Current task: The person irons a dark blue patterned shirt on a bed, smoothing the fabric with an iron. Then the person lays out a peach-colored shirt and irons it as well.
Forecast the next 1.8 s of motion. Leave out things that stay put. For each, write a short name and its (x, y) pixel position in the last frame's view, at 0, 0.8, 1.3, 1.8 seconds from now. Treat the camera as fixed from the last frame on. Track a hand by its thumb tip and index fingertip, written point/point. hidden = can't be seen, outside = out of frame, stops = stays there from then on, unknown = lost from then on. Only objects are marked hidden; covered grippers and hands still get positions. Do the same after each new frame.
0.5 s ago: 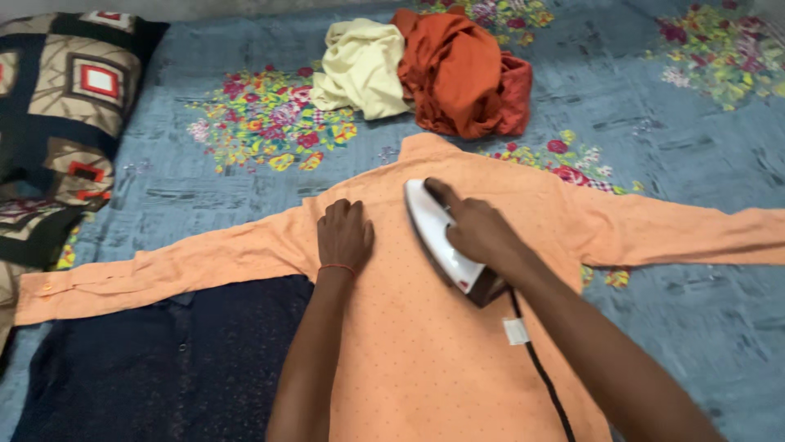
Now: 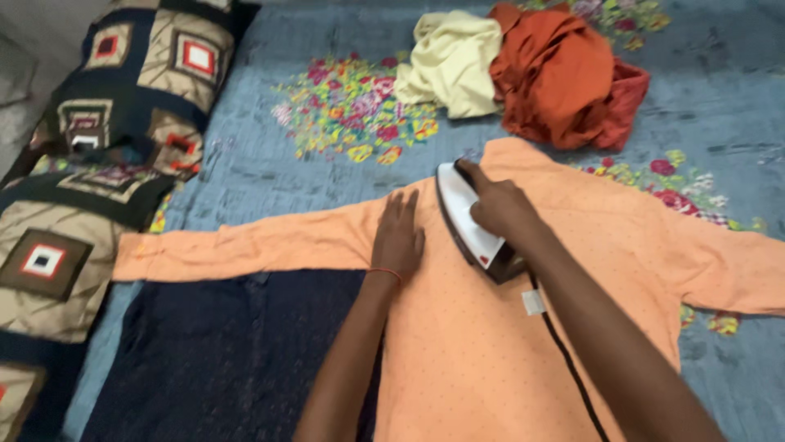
white and black electric iron: (478, 223) (471, 233) (434, 249) (408, 247)
left hand: (419, 230)/(412, 197) (161, 264)/(134, 260) (360, 237)/(351, 207) (347, 239)/(336, 207)
right hand: (484, 209)/(464, 162) (469, 223)/(455, 170) (439, 240)/(419, 189) (410, 240)/(386, 189)

